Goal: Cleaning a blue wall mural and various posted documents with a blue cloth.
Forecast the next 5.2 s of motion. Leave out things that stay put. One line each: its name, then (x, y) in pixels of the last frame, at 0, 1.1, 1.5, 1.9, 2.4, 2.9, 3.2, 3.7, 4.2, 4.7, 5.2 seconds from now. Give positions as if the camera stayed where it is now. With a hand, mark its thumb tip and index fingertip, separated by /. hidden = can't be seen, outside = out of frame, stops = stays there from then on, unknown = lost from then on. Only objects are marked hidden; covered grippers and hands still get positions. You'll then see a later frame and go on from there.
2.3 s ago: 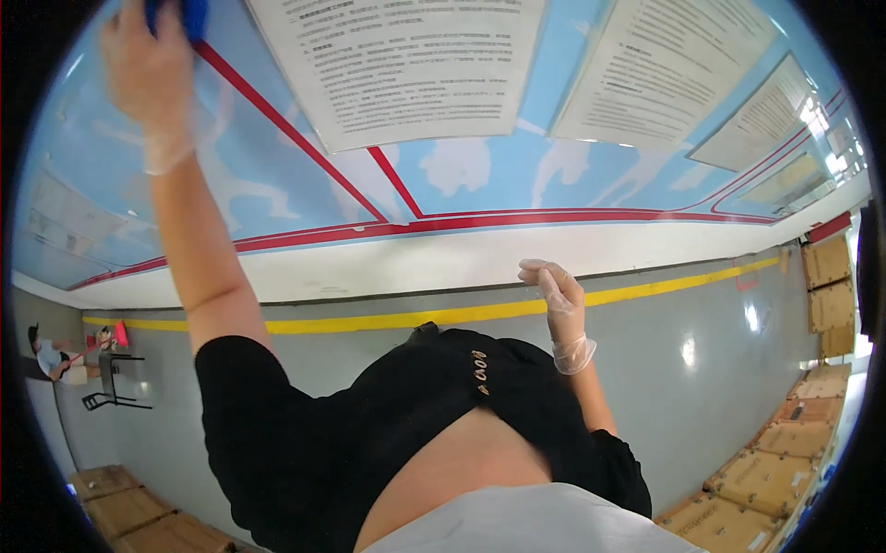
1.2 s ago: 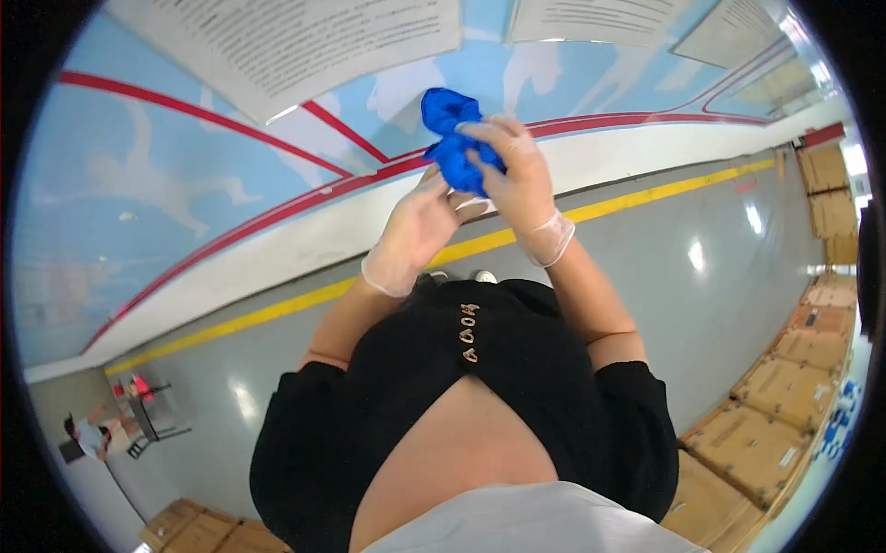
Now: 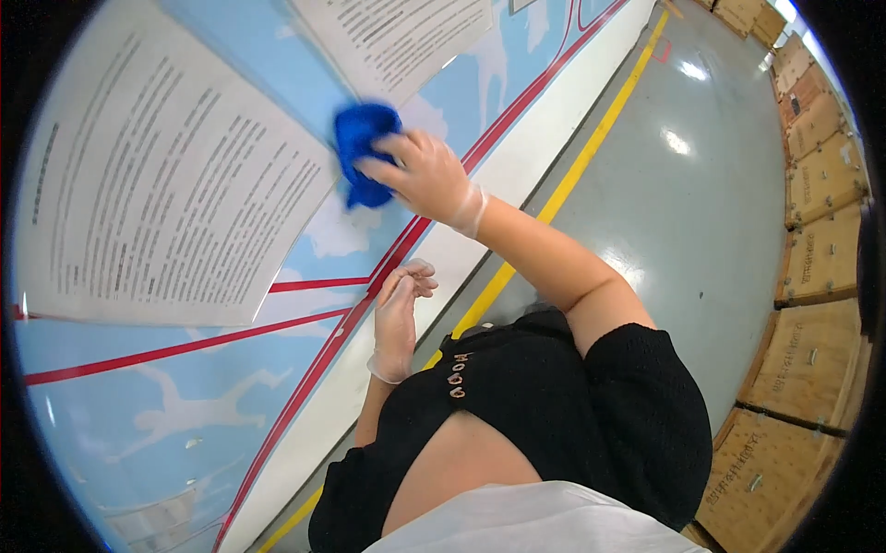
blue cleaning cloth: (367, 149) (346, 54) outside outside hidden hidden hidden hidden hidden outside (557, 68)
left hand: (407, 278)/(422, 266) (433, 141)/(385, 120) (435, 143)/(398, 113) (436, 143)/(407, 114) (425, 148)/(405, 115) (425, 150)/(402, 115) (421, 153)/(396, 120) (409, 150)/(374, 134) (415, 118)/(379, 97) (406, 30)/outside (407, 23)/outside
right hand: (389, 176)/(361, 163) (413, 80)/(389, 71) outside (379, 2)/outside (208, 20)/(166, 34) unknown

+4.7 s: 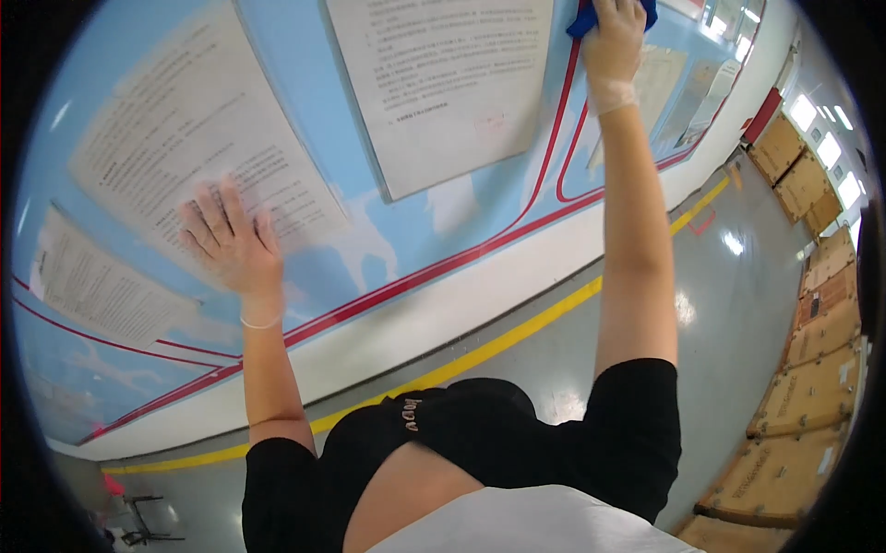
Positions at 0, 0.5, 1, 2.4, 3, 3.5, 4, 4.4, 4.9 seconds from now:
blue cleaning cloth: (602, 17) (511, 238) hidden (432, 263) (437, 267) (438, 259) (431, 281) (430, 284) (502, 201)
right hand: (605, 13)/outside (515, 244)/(510, 222) unknown

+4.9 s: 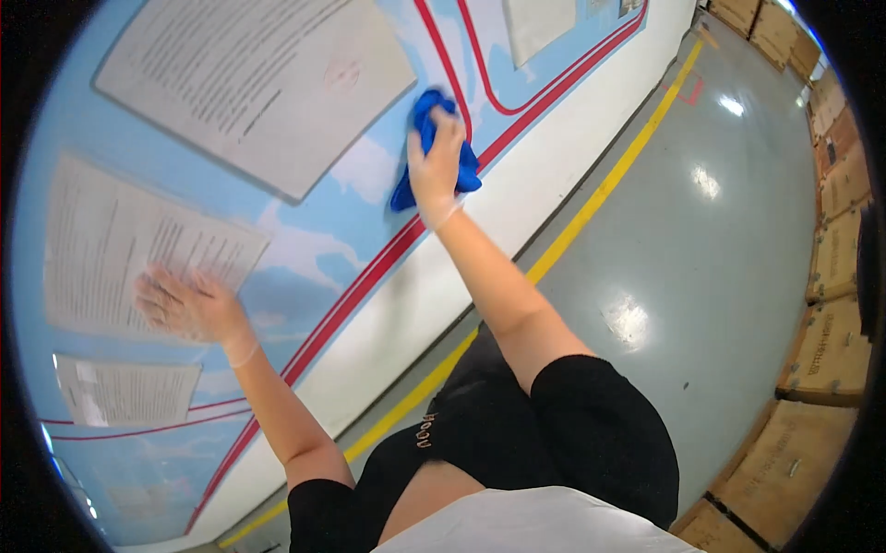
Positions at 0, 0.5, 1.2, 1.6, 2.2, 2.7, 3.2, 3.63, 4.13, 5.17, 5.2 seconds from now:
blue cleaning cloth: (435, 149) (502, 126) (497, 164) (479, 81) (460, 100) (591, 49) outside (566, 47) (519, 56) outside outside
left hand: (192, 262)/(145, 262) (191, 272)/(144, 272) (183, 288)/(140, 294) (419, 126)/(399, 84) (449, 157)/(444, 130) (504, 124)/(499, 87) (523, 139)/(503, 106) (519, 149)/(500, 125) (520, 216)/(505, 203) (549, 219)/(538, 214) (553, 217)/(541, 211)
right hand: (412, 141)/(432, 117) (496, 124)/(499, 110) (491, 178)/(481, 166) (497, 90)/(482, 73) (450, 113)/(437, 109) (589, 53)/(580, 43) outside (585, 53)/(571, 45) (493, 90)/(471, 83) unknown

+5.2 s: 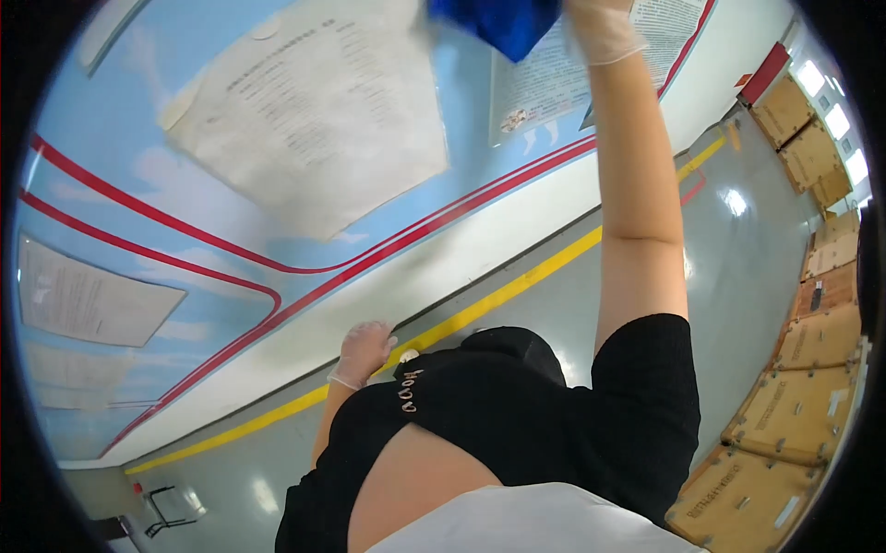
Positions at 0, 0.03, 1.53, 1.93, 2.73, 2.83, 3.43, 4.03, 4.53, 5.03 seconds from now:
blue cleaning cloth: (501, 21) (490, 28) (410, 210) (347, 249) (195, 309) (187, 307) (175, 339) (58, 305) hidden hidden
left hand: (392, 342)/(385, 332) (396, 342)/(390, 330) (442, 350)/(432, 338) (409, 380)/(397, 371) (347, 476)/(336, 471) (347, 478)/(336, 474) (313, 481)/(308, 478) (264, 431)/(263, 421) (256, 417)/(257, 405) (234, 429)/(235, 416)

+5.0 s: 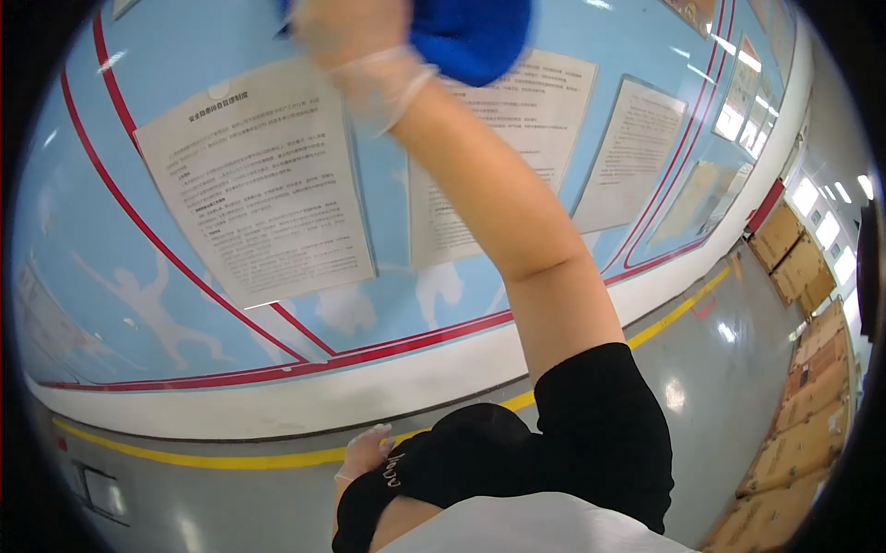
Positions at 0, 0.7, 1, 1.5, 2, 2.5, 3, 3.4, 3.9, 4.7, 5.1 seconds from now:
blue cleaning cloth: (450, 30) (520, 44) (373, 169) (395, 358) (310, 139) (560, 134) (473, 173) (413, 305) (422, 144) (438, 285) (471, 260)
left hand: (392, 440)/(387, 426) (402, 431)/(398, 417) (407, 425)/(404, 410) (398, 403)/(368, 368) (311, 118)/(265, 87) (611, 131)/(621, 112) (488, 190)/(512, 170) (419, 321)/(427, 305) (476, 66)/(469, 48) (442, 307)/(439, 306) unknown
right hand: outside outside (334, 175)/(303, 154) (374, 350)/(358, 336) (513, 344)/(497, 284) (594, 348)/(581, 320) (554, 341)/(540, 315) (537, 351)/(522, 327) (540, 345)/(523, 327) (557, 343)/(544, 334) (557, 344)/(546, 335)

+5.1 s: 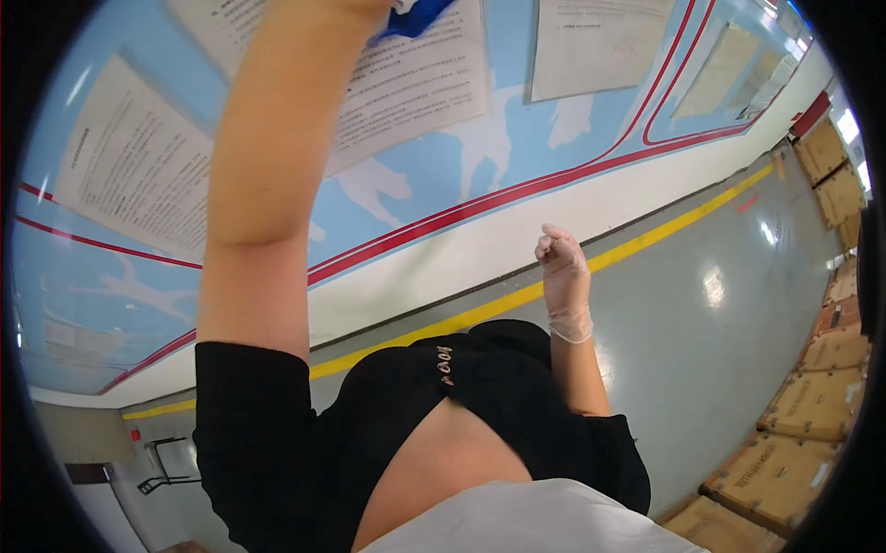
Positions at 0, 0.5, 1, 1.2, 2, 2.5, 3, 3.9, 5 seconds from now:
blue cleaning cloth: (432, 145) (480, 106) (540, 117) (495, 147) (326, 252) (468, 143) (297, 209) (204, 94) (335, 201)
right hand: (560, 240)/(545, 229) (563, 245)/(548, 233) (555, 242)/(542, 230) (554, 237)/(540, 225) (517, 231)/(502, 227) (540, 229)/(525, 220) (464, 238)/(443, 239) (459, 290)/(442, 285) (413, 234)/(399, 204)

